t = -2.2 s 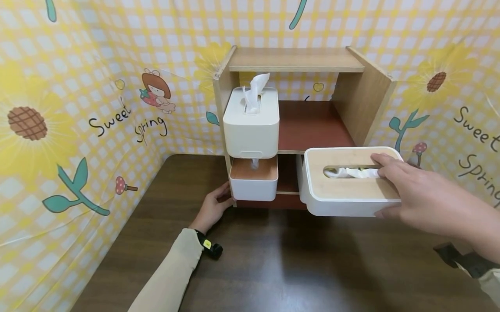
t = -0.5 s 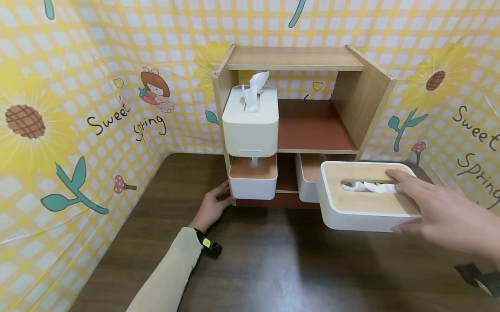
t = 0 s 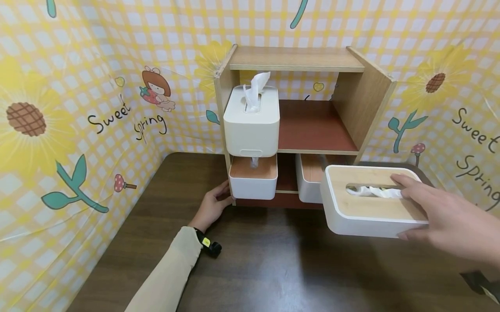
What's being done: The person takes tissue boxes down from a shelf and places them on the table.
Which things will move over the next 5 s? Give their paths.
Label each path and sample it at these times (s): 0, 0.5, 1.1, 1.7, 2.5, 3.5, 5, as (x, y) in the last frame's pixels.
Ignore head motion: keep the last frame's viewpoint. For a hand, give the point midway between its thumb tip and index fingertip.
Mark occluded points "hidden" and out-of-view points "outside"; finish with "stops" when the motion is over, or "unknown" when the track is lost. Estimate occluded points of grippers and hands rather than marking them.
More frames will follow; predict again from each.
white tissue box with pale bamboo lid: (374, 199) (380, 206) (384, 211) (388, 216) (393, 221) (396, 221) (391, 214)
right hand: (384, 206) (388, 216) (394, 225) (399, 233) (404, 240) (404, 232) (396, 219)

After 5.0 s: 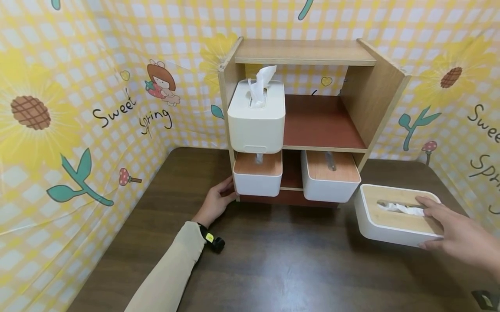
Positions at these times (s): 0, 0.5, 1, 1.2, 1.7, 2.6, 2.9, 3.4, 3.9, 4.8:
white tissue box with pale bamboo lid: (399, 214) (398, 214) (396, 216) (395, 216) (392, 211) (386, 207) (386, 206) (385, 204) (385, 200) (385, 198)
right hand: (405, 220) (402, 221) (399, 220) (398, 221) (395, 219) (389, 218) (387, 213) (387, 211) (386, 203) (385, 203)

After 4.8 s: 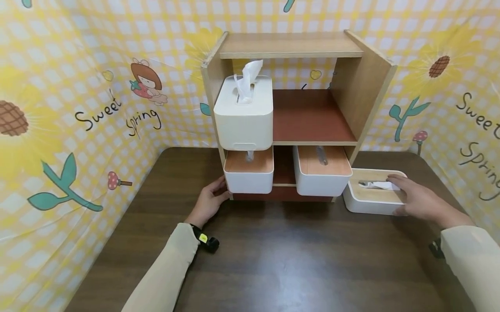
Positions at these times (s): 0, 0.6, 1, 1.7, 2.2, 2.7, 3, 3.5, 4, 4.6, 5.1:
right hand: (378, 195) (378, 192) (378, 191) (378, 190) (378, 190) (378, 191) (376, 189) (375, 188) (374, 183) (375, 181) (373, 178)

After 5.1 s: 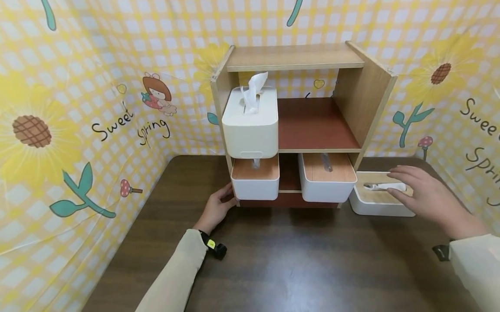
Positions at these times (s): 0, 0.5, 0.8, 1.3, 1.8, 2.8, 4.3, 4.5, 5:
right hand: (378, 183) (372, 177) (367, 175) (361, 174) (354, 174) (341, 176) (328, 176) (324, 177) (317, 178)

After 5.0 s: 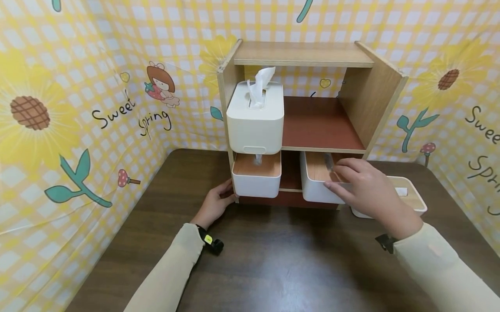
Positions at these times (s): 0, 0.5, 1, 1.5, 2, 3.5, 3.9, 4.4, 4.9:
right hand: (320, 177) (314, 177) (310, 174) (308, 184) (307, 182) (309, 182) (309, 183) (307, 184) (309, 180)

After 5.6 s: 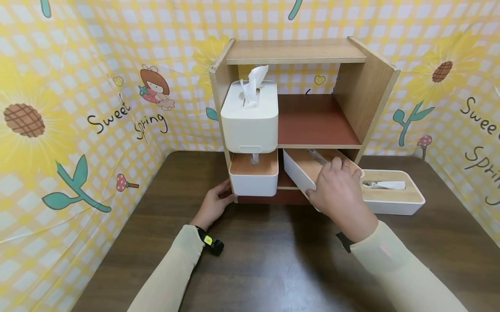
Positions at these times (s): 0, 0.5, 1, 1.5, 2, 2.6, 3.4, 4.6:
white tissue box with reddish wooden lid: (323, 178) (325, 179) (326, 179) (327, 180) (326, 181) (330, 183) (335, 187) (339, 191)
right hand: (310, 182) (314, 184) (315, 186) (318, 190) (321, 193) (327, 199) (335, 207) (342, 208)

